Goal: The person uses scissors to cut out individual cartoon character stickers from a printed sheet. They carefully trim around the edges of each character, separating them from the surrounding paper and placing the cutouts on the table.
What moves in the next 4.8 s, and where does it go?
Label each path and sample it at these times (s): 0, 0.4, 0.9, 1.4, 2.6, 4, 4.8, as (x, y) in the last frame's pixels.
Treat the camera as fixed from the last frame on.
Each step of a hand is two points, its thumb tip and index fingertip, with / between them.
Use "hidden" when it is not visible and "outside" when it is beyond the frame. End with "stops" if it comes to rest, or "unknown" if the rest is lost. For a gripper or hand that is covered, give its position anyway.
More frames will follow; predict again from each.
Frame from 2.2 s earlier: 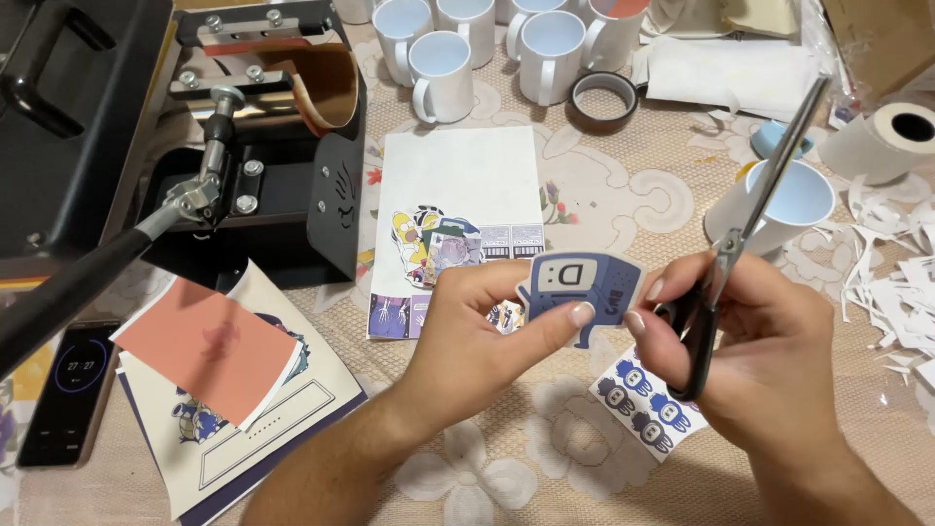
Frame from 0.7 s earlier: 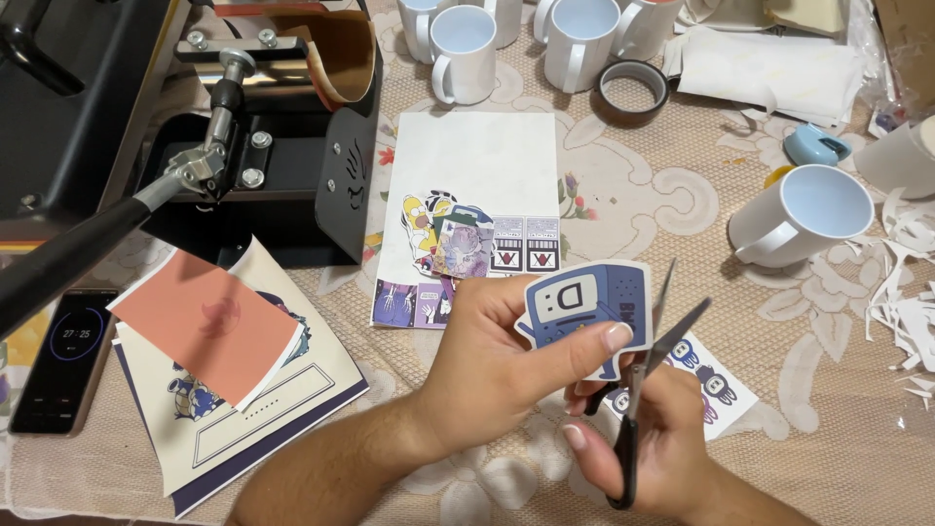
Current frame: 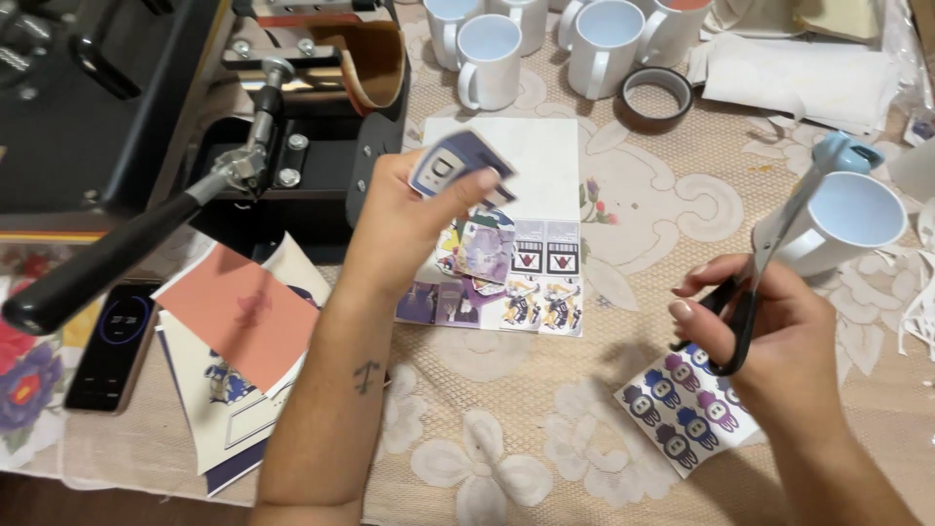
black-handled scissors: (757, 272) (736, 283) (852, 279) (844, 282) (745, 294) (662, 370) (670, 376)
blue robot character sticker: (462, 168) (474, 218) (482, 239) stops
bunny character sticker sheet: (687, 406) (687, 406) (687, 406) (695, 403) (624, 322) (604, 267) (626, 287)
left hand: (498, 178)/(481, 199) (486, 248)/(482, 201) (668, 403)/(663, 334) (694, 336)/(698, 334) (531, 302)/(517, 268) (622, 302)/(616, 271) (638, 318)/(632, 290)
right hand: (679, 308)/(698, 282) (694, 317)/(706, 265) (780, 338)/(803, 265) (769, 335)/(787, 278) (660, 344)/(697, 314) (616, 410)/(622, 382) (626, 400)/(634, 383)

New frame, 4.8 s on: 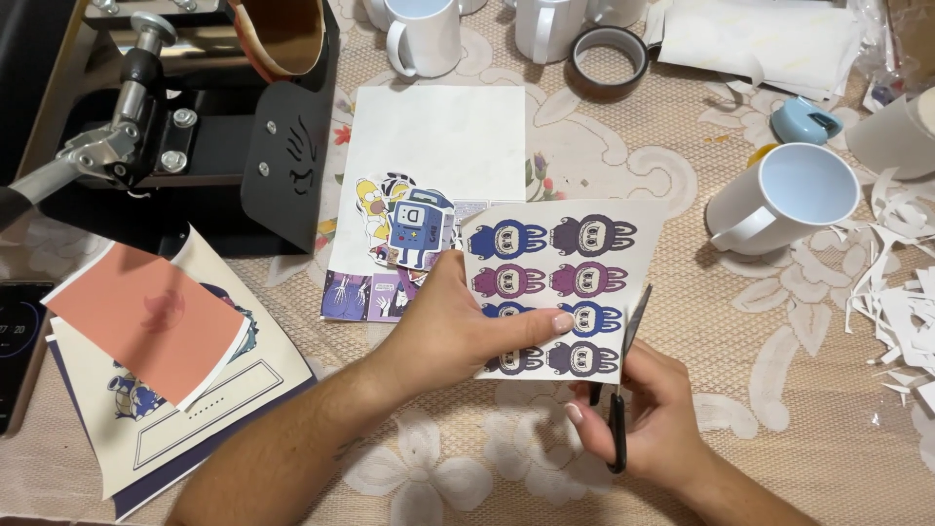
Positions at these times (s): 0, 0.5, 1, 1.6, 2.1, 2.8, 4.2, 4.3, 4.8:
black-handled scissors: (617, 374) (616, 376) (621, 385) (623, 385) (622, 379) (621, 368) (557, 337) (553, 341) (549, 341)
bunny character sticker sheet: (555, 289) (554, 291) (554, 290) (557, 294) (555, 292) (551, 291) (481, 328) (478, 332) (477, 336)
left hand: (571, 322)/(569, 288) (571, 322)/(569, 282) (571, 324)/(568, 285) (574, 326)/(571, 289) (572, 324)/(569, 283) (569, 323)/(566, 284) (495, 352)/(494, 290) (489, 357)/(489, 292) (488, 358)/(490, 297)
right hand: (569, 402)/(580, 382) (570, 403)/(581, 384) (572, 413)/(584, 395) (574, 410)/(583, 399) (575, 405)/(584, 390) (578, 396)/(584, 389) (520, 390)/(511, 340) (516, 392)/(509, 340) (503, 399)/(504, 342)

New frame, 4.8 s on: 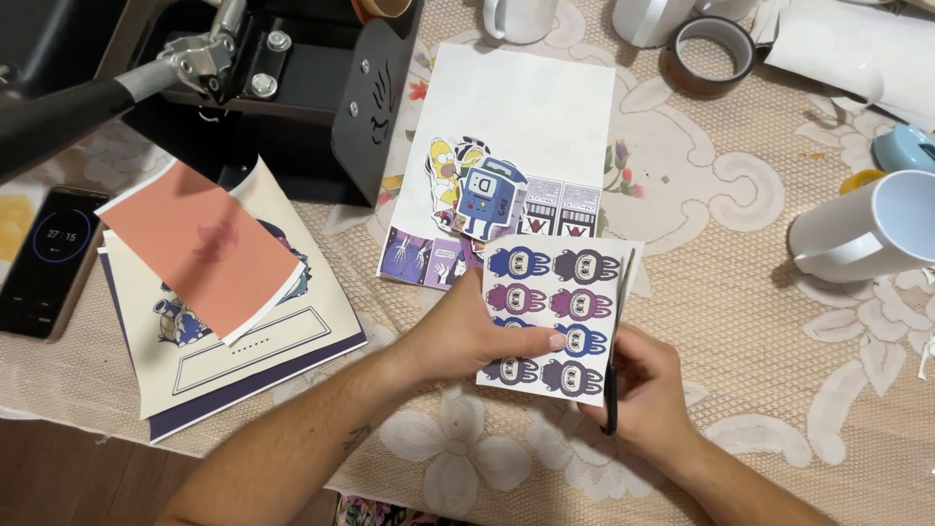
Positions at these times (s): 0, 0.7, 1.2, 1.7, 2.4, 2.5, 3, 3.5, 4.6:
black-handled scissors: (615, 336) (622, 330) (627, 328) (638, 325) (720, 320) (744, 330) outside hidden (664, 373)
bunny character sticker sheet: (551, 319) (555, 334) (556, 341) (566, 330) (641, 283) (657, 282) (759, 276) (745, 261) (735, 195)
thin white paper offcut: hidden hidden hidden (648, 299) (729, 301) (759, 304) outside hidden hidden
left hand: (564, 343)/(566, 281) (567, 359)/(572, 302) (569, 365)/(574, 304) (562, 368)/(575, 338) (593, 326)/(585, 318) (610, 326)/(598, 318) (703, 313)/(681, 315) (677, 310)/(671, 309) (684, 284)/(639, 324)
right hand: (557, 387)/(565, 330) (560, 393)/(573, 325) (566, 388)/(576, 324) (580, 368)/(590, 324) (657, 351)/(666, 341) (676, 357)/(685, 349) outside outside (602, 405)/(613, 358)

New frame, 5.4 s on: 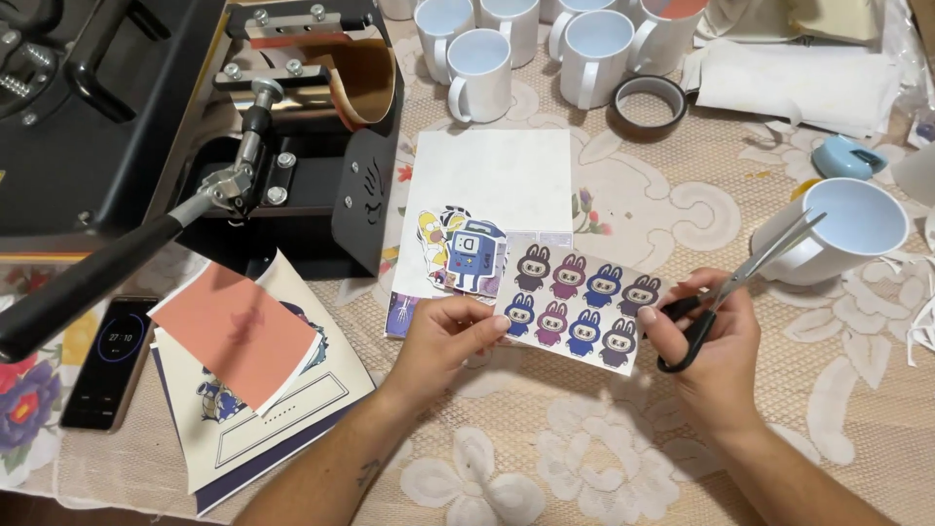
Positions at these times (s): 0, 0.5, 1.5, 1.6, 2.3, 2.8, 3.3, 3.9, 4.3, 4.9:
black-handled scissors: (722, 292) (730, 291) (739, 295) (740, 295) (634, 318) (679, 303) (665, 321) (592, 355) (565, 377) (561, 386)
bunny character sticker sheet: (577, 305) (576, 307) (578, 312) (580, 313) (511, 380) (553, 314) (514, 308) (508, 307) stops
left hand: (506, 323)/(505, 332) (503, 326)/(501, 339) (502, 336)/(490, 350) (504, 338)/(490, 350) (477, 309)/(491, 300) (445, 321)/(510, 303) (513, 335)/(508, 295) (509, 336)/(502, 290) (503, 333)/(496, 287) (499, 336)/(497, 298)
right hand: (647, 312)/(685, 285) (647, 310)/(687, 289) (651, 315)/(695, 295) (653, 315)/(696, 294) (591, 375)/(594, 334) (620, 326)/(636, 313) (589, 356)/(613, 339) (548, 405)/(563, 386) (535, 433)/(544, 408) (536, 441)/(539, 414)

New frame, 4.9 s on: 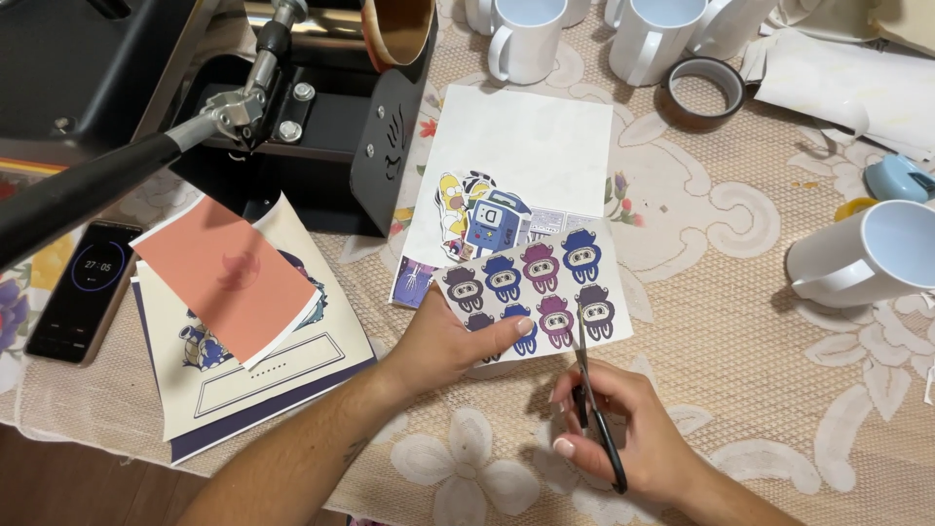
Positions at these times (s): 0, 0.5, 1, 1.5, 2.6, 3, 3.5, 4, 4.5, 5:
bunny character sticker sheet: (533, 292) (533, 293) (531, 292) (529, 290) (527, 290) (537, 306) (543, 317) (543, 316) (549, 327) (544, 334)
left hand: (528, 324)/(528, 281) (528, 324)/(527, 278) (525, 324)/(523, 277) (524, 322)/(523, 274) (524, 321)/(518, 265) (534, 336)/(535, 280) (539, 343)/(542, 290) (541, 345)/(544, 286) (544, 354)/(552, 303) (548, 360)/(555, 300)
right hand: (555, 439)/(556, 409) (555, 440)/(558, 408) (556, 433)/(556, 407) (557, 429)/(555, 409) (560, 421)/(555, 406) (561, 421)/(555, 405) (566, 419)/(556, 396) (566, 414)/(578, 416) (569, 413)/(586, 424) (570, 412)/(568, 402)

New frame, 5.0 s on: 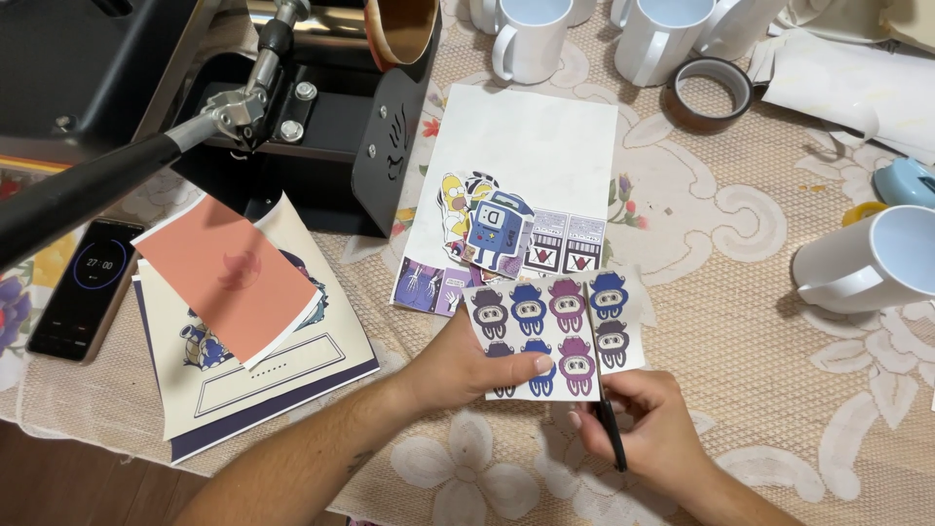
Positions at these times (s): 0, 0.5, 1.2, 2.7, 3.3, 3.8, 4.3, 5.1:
black-handled scissors: (599, 373) (601, 373) (612, 382) outside (911, 373) (645, 417) (677, 414) (683, 406)
bunny character sticker sheet: (546, 338) (538, 344) (545, 374) (685, 385) (685, 385) (685, 385) (685, 385) hidden
strip with two bunny stickers: hidden (617, 323) (619, 331) (723, 299) (719, 327) (724, 327) (735, 361) (735, 364)
left hand: (550, 364)/(557, 302) (552, 368)/(557, 304) (508, 372)/(526, 278) (682, 278)/(670, 234) (684, 319)/(675, 322) (681, 325)/(661, 330) (693, 352)/(668, 354) (696, 359)/(672, 369)
right hand: (571, 415)/(569, 405) (572, 414)/(563, 396) (593, 428)/(576, 411) (813, 329)/(851, 312) (773, 380)/(814, 351) (599, 437)/(625, 401) (617, 451)/(637, 415) (618, 446)/(640, 411)

